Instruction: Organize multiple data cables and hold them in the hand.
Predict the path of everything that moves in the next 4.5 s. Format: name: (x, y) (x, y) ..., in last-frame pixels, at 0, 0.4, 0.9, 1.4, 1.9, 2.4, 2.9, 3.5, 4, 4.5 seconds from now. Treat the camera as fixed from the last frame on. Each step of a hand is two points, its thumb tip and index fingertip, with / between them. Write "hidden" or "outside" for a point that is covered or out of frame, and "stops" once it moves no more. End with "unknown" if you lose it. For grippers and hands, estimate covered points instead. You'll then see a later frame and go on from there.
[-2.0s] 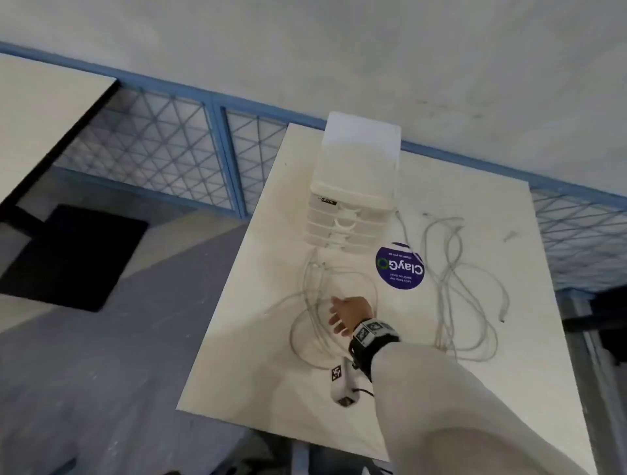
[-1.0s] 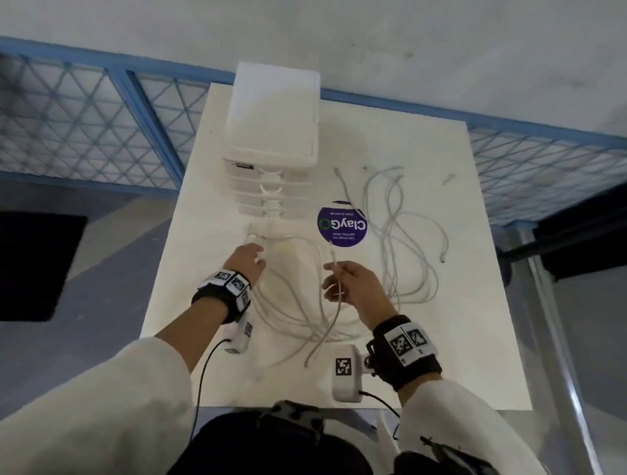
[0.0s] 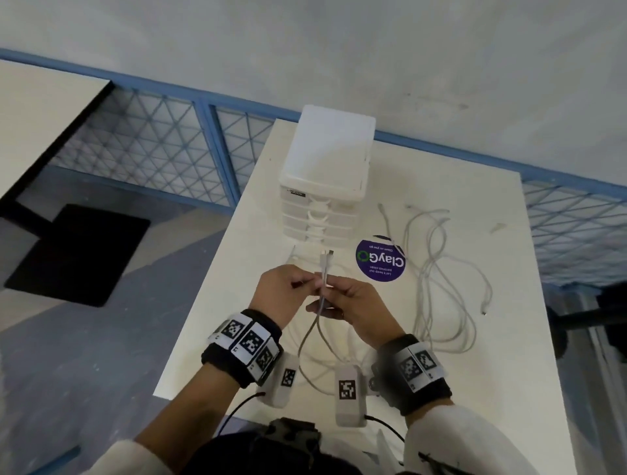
bundle of white data cables: (321, 304) (385, 317) (378, 337) (340, 312) (351, 322) (364, 325) (344, 312) (409, 342) (401, 328) (345, 276)
left hand: (318, 279)/(322, 280) (267, 280)/(262, 277) (292, 276)/(286, 276) (343, 310)/(339, 307) (286, 309)/(285, 296) (255, 296)/(261, 293) (334, 276)/(344, 260) (319, 270)/(322, 251) (299, 257)/(307, 255) (329, 259)/(341, 252)
right hand: (322, 288)/(309, 278) (395, 290)/(386, 284) (382, 303)/(373, 305) (343, 284)/(336, 285) (354, 289)/(347, 292) (367, 301)/(360, 291) (343, 297)/(333, 291) (409, 313)/(402, 311) (410, 302)/(403, 307) (345, 261)/(338, 259)

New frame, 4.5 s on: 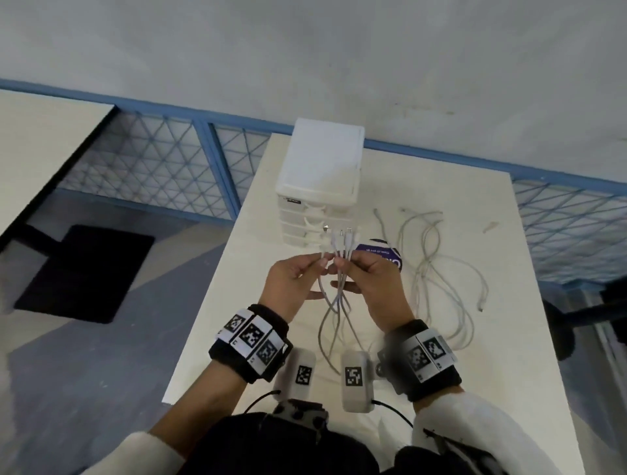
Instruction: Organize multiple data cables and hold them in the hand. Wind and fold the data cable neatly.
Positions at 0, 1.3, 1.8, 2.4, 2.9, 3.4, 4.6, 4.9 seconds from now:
bundle of white data cables: (339, 274) (338, 257) (280, 229) (306, 240) (299, 234) (302, 250) (311, 259) (326, 257)
left hand: (324, 259)/(334, 252) (330, 213)/(339, 236) (198, 130)/(220, 156) (299, 188)/(314, 202) (280, 189)/(303, 191) (281, 181)/(295, 196) (314, 220)/(332, 224) (329, 240)/(340, 245)
right hand: (339, 261)/(332, 259) (344, 267)/(344, 238) (436, 257)/(419, 254) (341, 220)/(334, 204) (301, 244)/(303, 257) (305, 262)/(300, 279) (316, 278)/(324, 279) (331, 281)/(334, 243)

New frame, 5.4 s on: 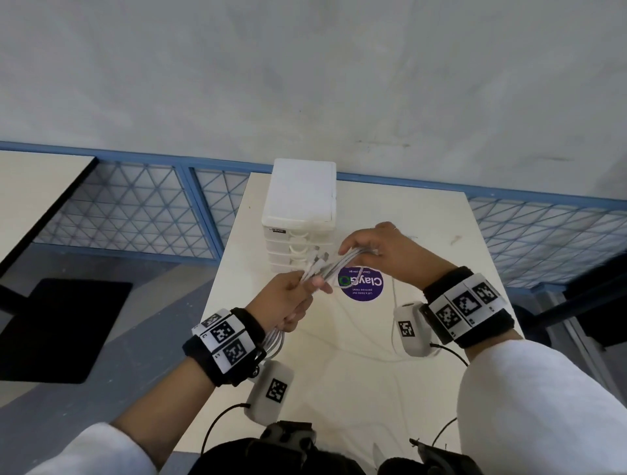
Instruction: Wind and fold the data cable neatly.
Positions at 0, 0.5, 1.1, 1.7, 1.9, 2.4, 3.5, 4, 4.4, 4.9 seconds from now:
bundle of white data cables: (312, 278) (283, 269) (309, 265) (306, 256) (306, 253) (259, 237) (301, 262) (319, 267) (292, 268) (284, 269)
left hand: (326, 275)/(327, 291) (294, 247)/(292, 269) (322, 233)/(321, 247) (316, 227)/(333, 243) (309, 224)/(330, 237) (248, 203)/(258, 217) (306, 233)/(314, 250) (347, 249)/(333, 262) (322, 254)/(308, 259) (303, 249)/(308, 258)
right hand: (342, 261)/(337, 255) (364, 227)/(365, 236) (321, 259)/(310, 237) (322, 258)/(307, 234) (327, 258)/(319, 220) (354, 266)/(341, 248) (315, 277)/(322, 275) (331, 266)/(356, 261) (364, 241)/(369, 248) (373, 220)/(370, 229)

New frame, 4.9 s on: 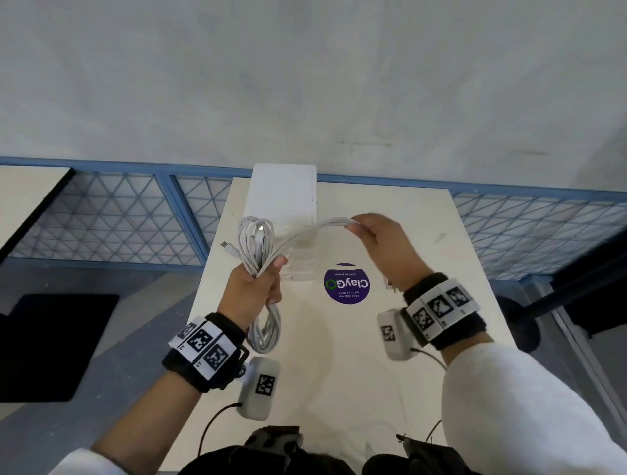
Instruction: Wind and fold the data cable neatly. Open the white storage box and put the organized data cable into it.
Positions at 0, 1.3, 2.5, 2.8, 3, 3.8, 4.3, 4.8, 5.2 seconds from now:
bundle of white data cables: (261, 279) (308, 274) (306, 209) (303, 209) (301, 210) (276, 271) (283, 265) (282, 273) (278, 266)
translucent white storage box drawer: (278, 244) (278, 244) (282, 253) (279, 275) (279, 290) stops
left hand: (279, 258)/(285, 268) (317, 250)/(334, 256) (276, 283)/(285, 256) (271, 320)/(284, 292) (266, 360)/(282, 329) (262, 241)/(267, 211) (257, 235)/(268, 217) (256, 243)/(268, 218) (255, 247)/(266, 215)
right hand: (350, 225)/(348, 234) (319, 294)/(320, 257) (307, 223)/(309, 221) (306, 220)/(308, 205) (305, 223)/(306, 207) (293, 288)/(294, 259) (288, 285)/(309, 258) (289, 267)/(300, 264) (260, 268)/(303, 252)

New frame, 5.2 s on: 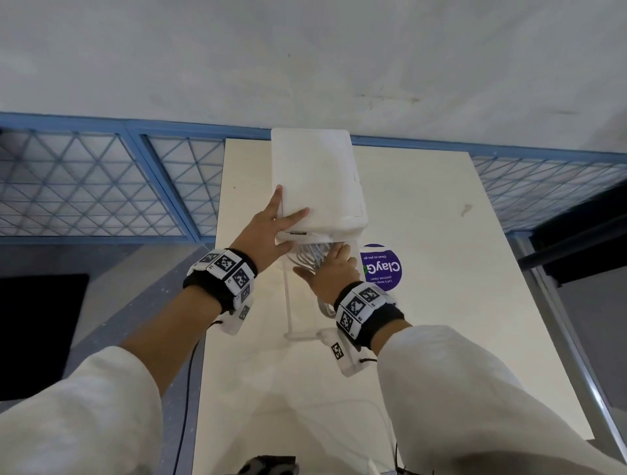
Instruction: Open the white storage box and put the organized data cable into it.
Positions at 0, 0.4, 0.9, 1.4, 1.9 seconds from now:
bundle of white data cables: (315, 262) (322, 270) (324, 276) (326, 254) hidden
translucent white storage box drawer: (317, 296) (317, 296) (317, 289) (316, 261) (316, 242)
left hand: (290, 243)/(304, 203) (292, 241)/(303, 204) (281, 233)/(297, 202) (278, 229)/(297, 200) (277, 229)/(295, 198)
right hand: (296, 267)/(341, 243) (312, 294)/(343, 255) (338, 330)/(337, 274) (334, 274)/(339, 250) (331, 247)/(356, 226)

